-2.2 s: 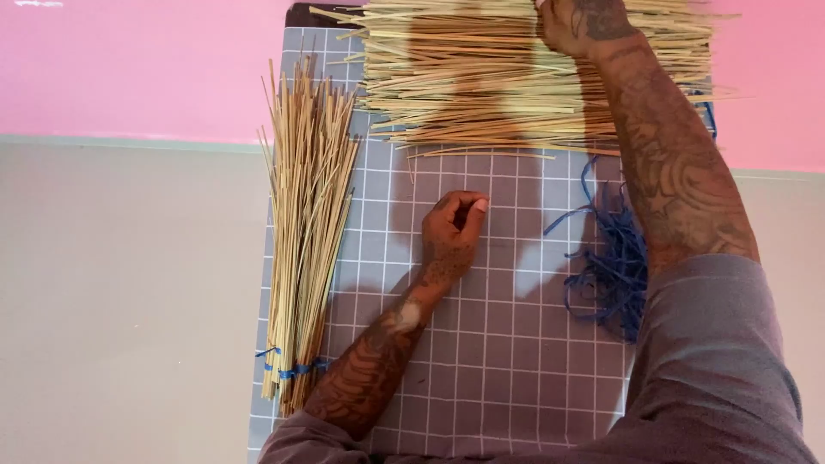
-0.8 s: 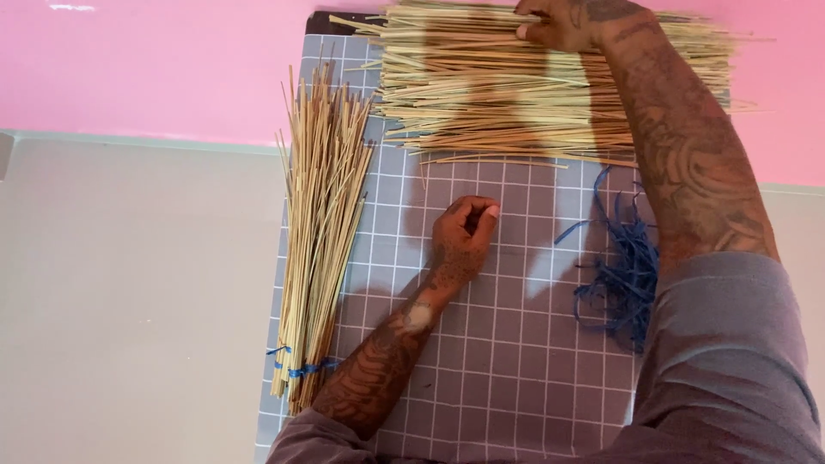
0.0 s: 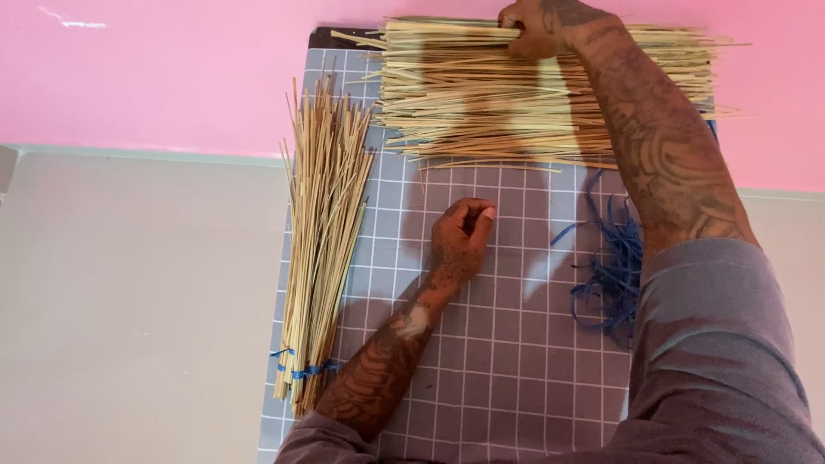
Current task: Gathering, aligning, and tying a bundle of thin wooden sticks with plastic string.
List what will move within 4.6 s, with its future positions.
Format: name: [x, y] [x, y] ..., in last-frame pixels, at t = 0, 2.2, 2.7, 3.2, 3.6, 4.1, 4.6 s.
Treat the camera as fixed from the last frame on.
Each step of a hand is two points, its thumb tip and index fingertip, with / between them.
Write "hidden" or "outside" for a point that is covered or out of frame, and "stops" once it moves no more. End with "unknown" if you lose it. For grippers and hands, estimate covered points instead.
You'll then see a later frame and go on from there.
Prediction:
bunch of thin wooden sticks: [528, 32] hidden [559, 140] [622, 150] [553, 170] [549, 199] [544, 214]
left hand: [490, 211]/[492, 207] [463, 180]/[464, 167] [416, 190]/[412, 144] [547, 238]/[537, 235] [550, 260]/[528, 279] [527, 269]/[519, 276] [523, 277]/[512, 246]

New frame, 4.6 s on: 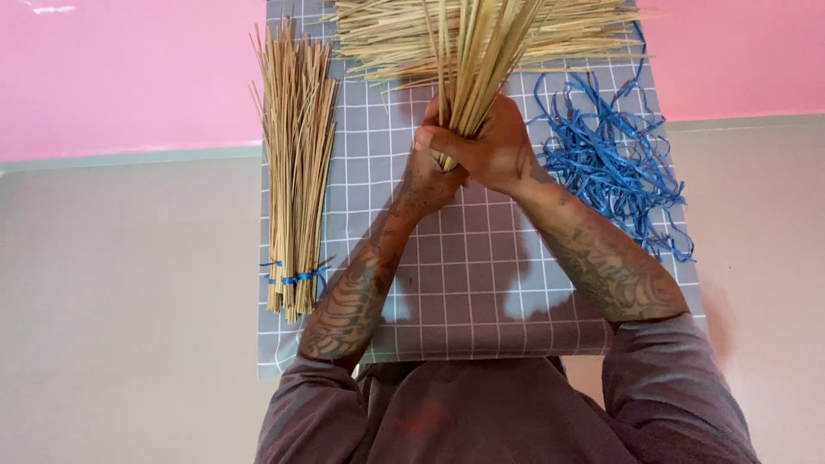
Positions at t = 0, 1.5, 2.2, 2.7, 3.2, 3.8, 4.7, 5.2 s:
bunch of thin wooden sticks: [477, 64] [451, 88] [443, 85] [450, 80] [448, 80] [436, 76] [440, 82] [430, 77]
left hand: [476, 149]/[462, 120] [460, 142]/[460, 164] [463, 144]/[471, 154] [472, 143]/[477, 165] [465, 144]/[468, 166] [459, 142]/[464, 161] [457, 142]/[468, 156] [457, 137]/[466, 128]
right hand: [416, 136]/[424, 124] [461, 137]/[460, 139] [460, 137]/[462, 135] [461, 134]/[461, 137] [463, 132]/[462, 143] [464, 130]/[461, 135] [458, 131]/[461, 129] [458, 125]/[455, 125]

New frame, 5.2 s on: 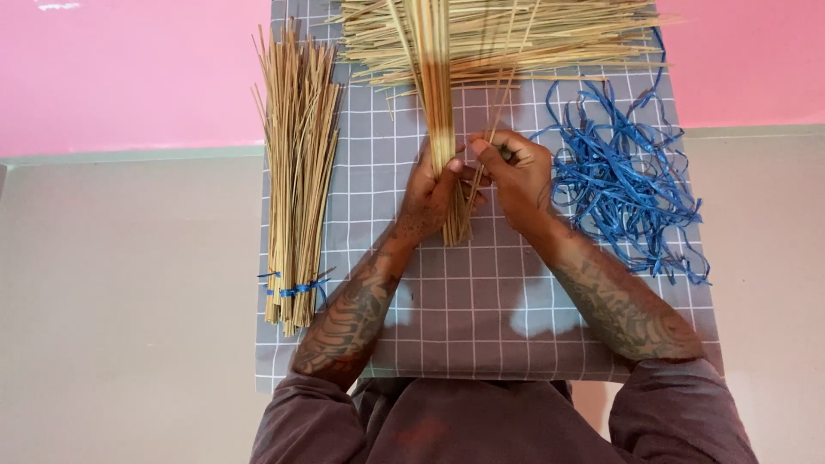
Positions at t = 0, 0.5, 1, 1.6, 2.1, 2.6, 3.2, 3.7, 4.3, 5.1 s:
bunch of thin wooden sticks: [437, 90] [444, 74] [445, 82] [445, 91] [447, 82] [451, 76] [450, 83] [447, 87] [439, 91] [433, 91]
left hand: [464, 154]/[474, 144] [465, 157]/[477, 150] [474, 163]/[478, 159] [472, 157]/[477, 165] [472, 157]/[478, 158] [470, 158]/[478, 152] [476, 162]/[481, 156] [470, 160]/[477, 156] [463, 155]/[467, 156] [454, 152]/[462, 156]
right hand: [465, 141]/[463, 140] [465, 144]/[465, 139] [461, 148]/[466, 143] [464, 150]/[467, 147] [465, 149]/[465, 146] [465, 149]/[468, 146] [467, 149]/[471, 150] [468, 147]/[469, 155] [468, 148]/[467, 145] [481, 136]/[479, 149]

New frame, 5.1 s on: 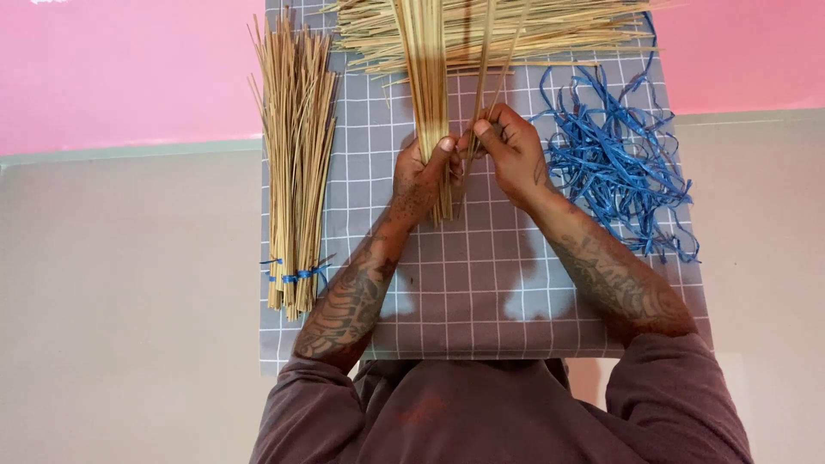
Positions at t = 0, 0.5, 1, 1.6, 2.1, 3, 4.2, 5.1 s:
bunch of thin wooden sticks: [428, 77] [427, 74] [441, 73] [431, 78] [432, 79] [407, 74] [397, 81] [397, 85]
smaller bunch of thin wooden sticks: [487, 80] [493, 74] [502, 73] [522, 71] [552, 74] [486, 73] [490, 75] [518, 73]
left hand: [450, 137]/[457, 141] [446, 138]/[458, 135] [458, 143]/[469, 146] [451, 141]/[465, 144] [451, 144]/[462, 141] [437, 132]/[443, 125] [443, 138]/[446, 137] [460, 145]/[465, 140]
right hand: [476, 120]/[474, 133] [489, 125]/[480, 123] [462, 134]/[461, 131] [491, 119]/[484, 122] [515, 109]/[501, 113] [446, 151]/[451, 139] [439, 156]/[446, 146] [456, 138]/[463, 127]

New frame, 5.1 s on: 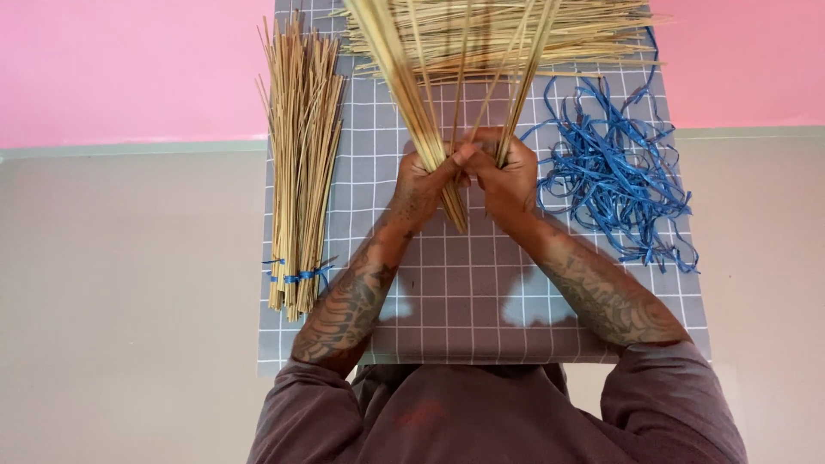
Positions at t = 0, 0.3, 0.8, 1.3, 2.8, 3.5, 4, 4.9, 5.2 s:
bunch of thin wooden sticks: [406, 90] [425, 88] [447, 87] [452, 89] [453, 89] [444, 88] [439, 84] [414, 84] [412, 87]
smaller bunch of thin wooden sticks: [526, 82] [554, 73] [540, 77] [601, 79] [534, 79] [560, 76] [553, 76] [540, 94] [549, 95]
left hand: [466, 151]/[471, 147] [464, 153]/[476, 151] [476, 167]/[479, 175] [475, 158]/[497, 157] [468, 157]/[473, 189] [467, 159]/[486, 161] [456, 154]/[476, 156] [444, 148]/[463, 138] [437, 147]/[460, 143]
right hand: [463, 144]/[470, 133] [509, 125]/[494, 132] [478, 139]/[485, 135] [529, 118]/[517, 121] [482, 135]/[481, 133] [511, 119]/[498, 131] [520, 128]/[495, 152] [481, 156]/[474, 189] [487, 157]/[477, 193]

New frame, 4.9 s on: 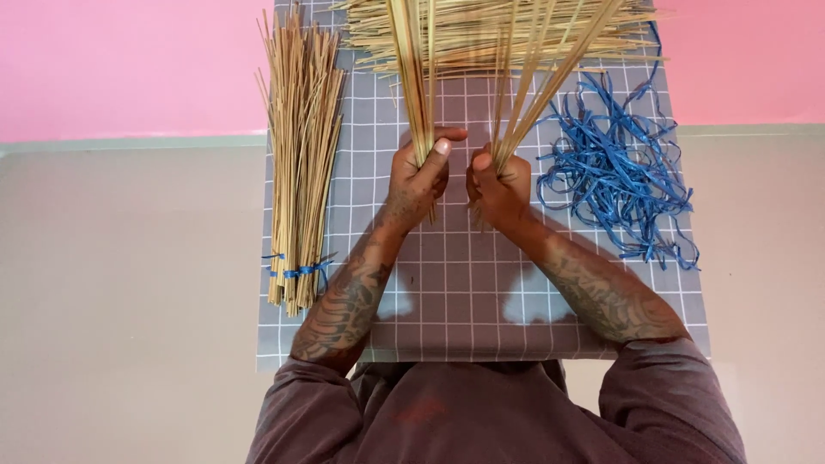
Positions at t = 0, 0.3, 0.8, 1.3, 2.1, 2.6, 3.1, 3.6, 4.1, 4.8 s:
bunch of thin wooden sticks: [414, 77] [412, 80] [416, 82] [434, 75] [425, 79] [433, 84] [439, 78] [439, 86] [452, 89] [435, 92]
smaller bunch of thin wooden sticks: [541, 88] [550, 89] [554, 88] [568, 68] [594, 68] [582, 76] [583, 64] [606, 81] [600, 81] [602, 87]
left hand: [444, 142]/[463, 132] [437, 141]/[460, 138] [446, 146]/[468, 136] [465, 147]/[475, 140] [456, 147]/[476, 142] [465, 157]/[476, 159] [468, 158]/[476, 167] [470, 157]/[486, 160] [476, 163]/[471, 194] [462, 155]/[478, 153]
right hand: [482, 151]/[474, 184] [487, 151]/[477, 188] [479, 149]/[477, 193] [464, 145]/[473, 132] [532, 109]/[519, 116] [481, 133]/[491, 137] [480, 129]/[484, 132] [512, 125]/[505, 133] [476, 140]/[484, 140] [483, 130]/[485, 127]

